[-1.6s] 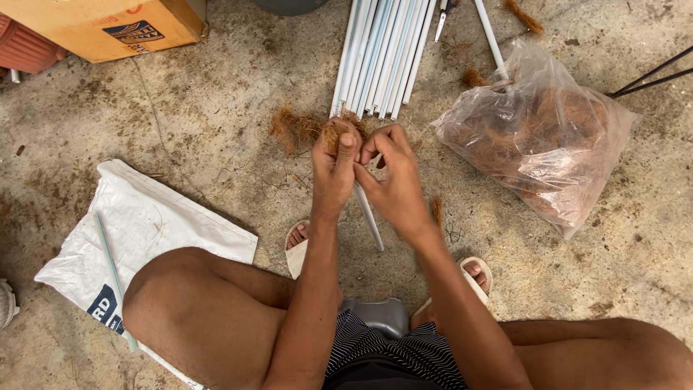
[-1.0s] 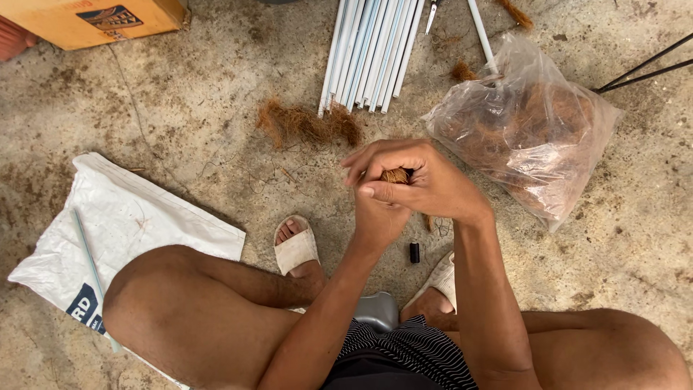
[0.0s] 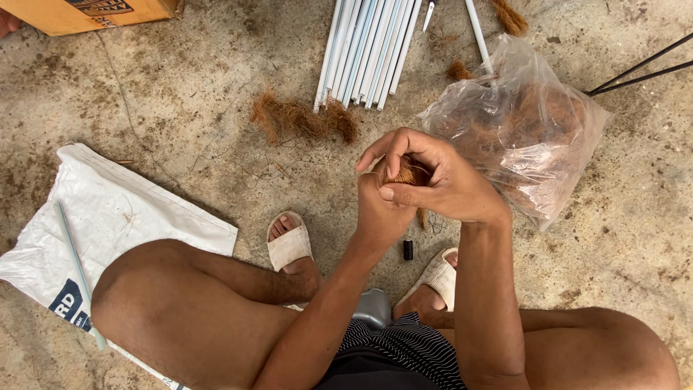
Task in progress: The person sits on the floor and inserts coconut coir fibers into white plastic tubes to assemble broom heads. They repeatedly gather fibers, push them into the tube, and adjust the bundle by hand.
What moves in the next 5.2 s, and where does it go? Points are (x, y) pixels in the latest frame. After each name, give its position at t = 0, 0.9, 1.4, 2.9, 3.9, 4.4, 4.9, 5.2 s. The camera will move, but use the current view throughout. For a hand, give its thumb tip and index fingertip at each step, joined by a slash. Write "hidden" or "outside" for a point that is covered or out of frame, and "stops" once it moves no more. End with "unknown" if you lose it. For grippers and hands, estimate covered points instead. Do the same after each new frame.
white plastic tube with coir head: (403, 175) (379, 162) (383, 145) (399, 144) (376, 133) (376, 138) (371, 141) (350, 151)
left hand: (424, 178)/(420, 167) (402, 156)/(393, 143) (399, 144)/(384, 118) (424, 151)/(371, 114) (353, 111)/(391, 133) (350, 130)/(390, 129) (366, 105)/(380, 122) (338, 98)/(353, 111)
right hand: (384, 189)/(390, 176) (389, 166)/(392, 155) (413, 128)/(412, 124) (381, 140)/(375, 123) (386, 153)/(391, 132) (383, 138)/(394, 131) (386, 140)/(391, 135) (390, 158)/(392, 156)

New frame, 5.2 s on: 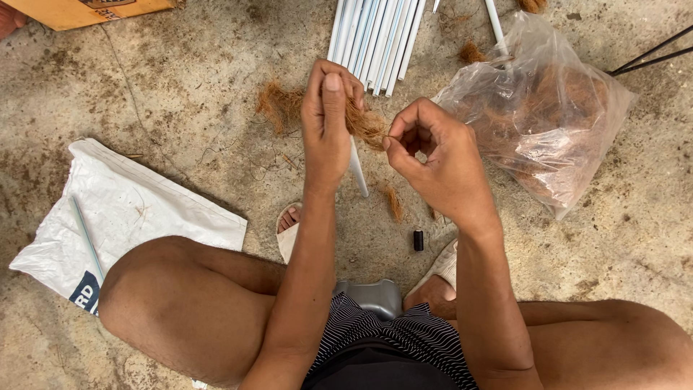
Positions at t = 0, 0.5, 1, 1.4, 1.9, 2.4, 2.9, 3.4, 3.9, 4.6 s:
white plastic tube with coir head: (351, 135) (343, 131) (334, 131) (335, 131) (323, 128) (340, 134) (332, 139) (328, 144) (335, 147) (353, 131)
coir fiber tuft: (432, 200) (432, 200) (432, 200) (432, 200) (432, 200) (432, 200) (432, 200) (428, 204) (419, 168) (399, 119)
small wisp of coir: (374, 135) (400, 137) (401, 134) (379, 154) (442, 146) (397, 145) (445, 116) (401, 169) stops
left hand: (335, 79)/(353, 93) (320, 77)/(339, 92) (302, 77)/(325, 90) (305, 76)/(326, 90) (282, 72)/(308, 85) (314, 83)/(339, 98) (304, 85)/(324, 99) (296, 94)/(313, 106) (307, 97)/(323, 108) (393, 111)/(387, 109)
right hand: (392, 142)/(395, 140) (418, 145)/(422, 144) (418, 148)/(404, 117) (386, 151)/(374, 137) (447, 143)/(442, 147) (395, 137)/(389, 131) (448, 110)/(436, 108) (432, 169)/(433, 166) (418, 162)/(420, 162) (405, 112)/(408, 109)

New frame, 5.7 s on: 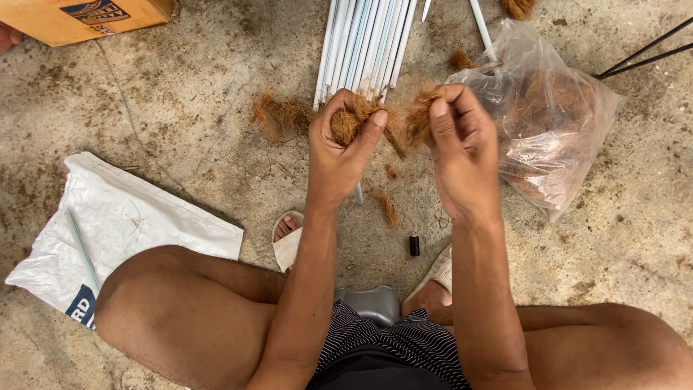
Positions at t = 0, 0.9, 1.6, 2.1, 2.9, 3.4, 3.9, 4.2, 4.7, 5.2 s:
white plastic tube with coir head: (345, 136) (336, 130) (364, 136) (331, 154) (335, 173) (314, 139) (331, 136) (358, 151) (329, 140) (347, 151)
coir fiber tuft: (377, 119) (365, 109) (393, 107) (448, 126) (456, 170) (461, 195) stops
coir fiber tuft: (422, 114) hidden (441, 115) (484, 104) (405, 199) (406, 152) (424, 97) (440, 107) (468, 96) (472, 103)
left hand: (379, 117)/(372, 120) (366, 109)/(363, 112) (402, 129)/(394, 115) (364, 112)/(354, 80) (351, 109)/(352, 102) (344, 101)/(344, 90) (353, 122)/(355, 109) (385, 151)/(379, 125) (356, 121)/(359, 129) (376, 141)/(376, 117)
right hand: (432, 102)/(429, 111) (539, 73)/(499, 118) (391, 123)/(403, 103) (450, 118)/(465, 121) (424, 185)/(445, 185) (405, 152)/(401, 159) (411, 106)/(387, 121) (419, 109)/(384, 122) (451, 110)/(408, 108) (449, 116)/(421, 128)

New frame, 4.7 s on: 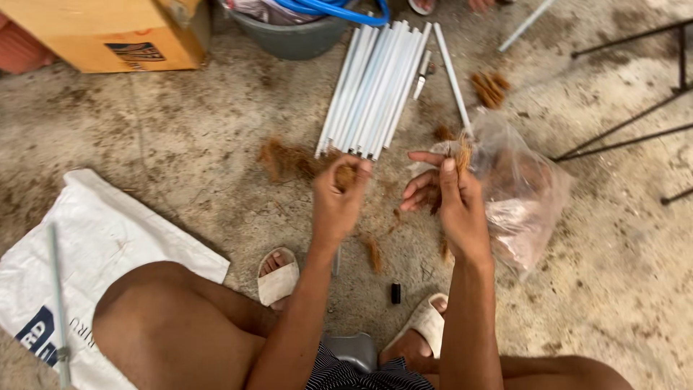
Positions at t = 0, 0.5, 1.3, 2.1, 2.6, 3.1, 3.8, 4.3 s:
white plastic tube with coir head: (343, 182) (360, 190) (334, 208) (323, 186) (320, 184) (340, 186) (350, 210) (345, 200)
coir fiber tuft: (462, 155) (465, 162) (336, 177) (319, 174) (318, 174) hidden hidden hidden
left hand: (368, 168)/(370, 176) (387, 182)/(386, 166) (307, 172)/(336, 171) (342, 170)/(340, 173) (342, 170)/(339, 174) (361, 189)/(356, 181) (373, 214)/(367, 188) (342, 192)/(359, 166)
right hand: (449, 164)/(414, 160) (447, 170)/(423, 179) (355, 191)/(357, 185) (339, 202)/(342, 199) (337, 207)/(338, 203) (310, 266)/(303, 227) (339, 173)/(317, 185) (355, 149)/(357, 129)

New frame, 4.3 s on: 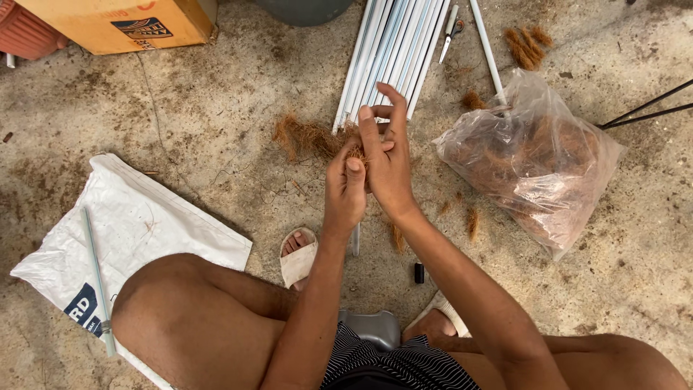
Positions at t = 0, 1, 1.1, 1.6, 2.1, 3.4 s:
white plastic tube with coir head: (357, 173) (361, 184) (360, 182) (370, 175) (371, 172) (337, 196)
left hand: (354, 165)/(374, 135) (319, 158)/(377, 145) (321, 159)/(376, 146) (320, 158)/(373, 179) (333, 154)/(375, 170) (314, 155)/(346, 174)
right hand: (368, 117)/(371, 93) (341, 170)/(341, 164) (338, 169)/(341, 165) (345, 170)/(346, 171) (348, 164)/(348, 170) (407, 139)/(377, 144)

